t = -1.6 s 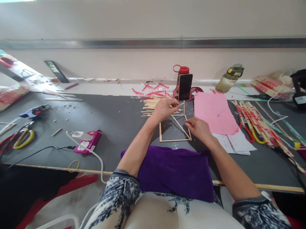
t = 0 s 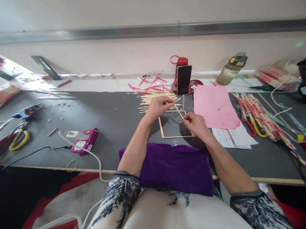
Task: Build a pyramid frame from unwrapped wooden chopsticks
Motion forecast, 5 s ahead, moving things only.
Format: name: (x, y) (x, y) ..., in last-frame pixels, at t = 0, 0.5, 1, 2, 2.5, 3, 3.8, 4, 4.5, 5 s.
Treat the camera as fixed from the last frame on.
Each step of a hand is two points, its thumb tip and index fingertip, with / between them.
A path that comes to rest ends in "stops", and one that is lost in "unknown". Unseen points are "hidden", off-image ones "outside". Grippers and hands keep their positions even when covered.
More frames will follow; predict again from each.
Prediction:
left hand: (173, 105)/(174, 104) (171, 104)/(173, 104) (172, 103)/(172, 103) (171, 101)/(173, 101) (171, 103)/(173, 99) (172, 103)/(173, 99) (156, 112)/(154, 116) (159, 112)/(154, 117) (159, 112)/(155, 116) (158, 115)/(155, 116)
right hand: (186, 120)/(184, 120) (184, 118)/(182, 118) (184, 119)/(182, 119) (184, 120)/(183, 119) (184, 120)/(183, 118) (183, 120)/(183, 118) (190, 116)/(187, 118) stops

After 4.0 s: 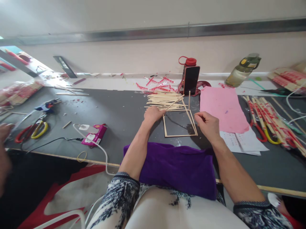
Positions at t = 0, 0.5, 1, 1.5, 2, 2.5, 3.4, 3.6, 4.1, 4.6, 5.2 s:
left hand: (164, 111)/(160, 116) (165, 111)/(160, 115) (164, 114)/(161, 115) (163, 114)/(161, 118) (163, 112)/(161, 112) (168, 120)/(166, 119) (168, 129)/(171, 129) (168, 129)/(171, 130) (168, 129)/(171, 128) (172, 124)/(174, 123) (174, 122)/(175, 122)
right hand: (196, 116)/(194, 117) (196, 117)/(193, 118) (195, 118)/(193, 119) (195, 119)/(193, 120) (200, 116)/(198, 116) (174, 136)/(173, 136) stops

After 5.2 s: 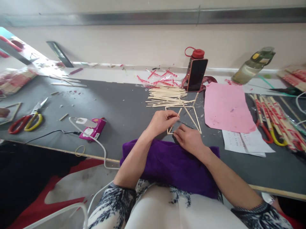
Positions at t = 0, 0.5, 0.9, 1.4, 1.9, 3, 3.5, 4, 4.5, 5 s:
left hand: (178, 119)/(179, 120) (178, 118)/(179, 120) (178, 118)/(178, 120) (179, 119)/(180, 120) (180, 119)/(180, 120) (179, 119)/(180, 120) (179, 119)/(180, 120) (178, 115)/(177, 118) (165, 98)/(166, 102) (165, 98)/(166, 102)
right hand: (175, 134)/(176, 134) (191, 118)/(190, 114) (188, 118)/(187, 118) (190, 118)/(188, 118) (191, 118)/(189, 118) (191, 118)/(189, 117) (191, 118)/(189, 117) (194, 118)/(192, 117) (212, 119)/(209, 118) (207, 145)/(204, 146)

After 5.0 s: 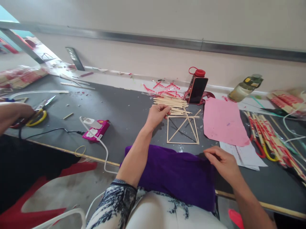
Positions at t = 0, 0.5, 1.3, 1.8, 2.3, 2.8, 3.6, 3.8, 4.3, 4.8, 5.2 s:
left hand: (171, 107)/(171, 111) (169, 110)/(168, 113) (168, 110)/(167, 113) (167, 112)/(168, 112) (169, 113)/(169, 114) (170, 113)/(169, 115) (170, 113)/(169, 115) (170, 113)/(168, 115) (170, 113)/(168, 115) (170, 113)/(168, 115) (167, 107)/(169, 107)
right hand: (207, 154)/(204, 155) (196, 165)/(192, 159) stops

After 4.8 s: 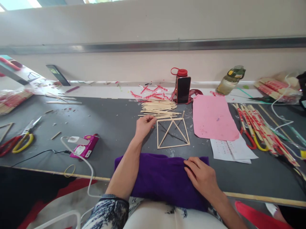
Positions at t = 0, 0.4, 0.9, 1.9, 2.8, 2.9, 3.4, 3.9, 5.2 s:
left hand: (156, 119)/(156, 121) (153, 113)/(155, 112) (154, 116)/(156, 113) (152, 108)/(151, 109) (149, 109)/(151, 108) (150, 110)/(151, 109) (151, 110)/(152, 108) (150, 109)/(152, 104) (148, 109)/(150, 107)

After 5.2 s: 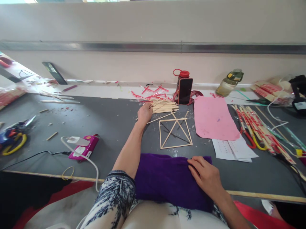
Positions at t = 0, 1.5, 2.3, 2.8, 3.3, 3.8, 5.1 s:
small bunch of wooden chopsticks: (155, 117) (155, 117) (156, 117) (156, 113) (151, 109) (150, 97) (191, 134)
left hand: (151, 109)/(152, 107) (152, 109)/(152, 107) (158, 117)/(156, 117) (155, 114)/(154, 114) (153, 110)/(153, 112) (151, 102)/(151, 106) (172, 134)/(175, 137)
right hand: (192, 166)/(188, 162) (192, 166)/(188, 162) (192, 166)/(188, 161) (193, 166)/(188, 161) (192, 166)/(188, 162) (195, 166)/(190, 162) (209, 135)/(206, 133)

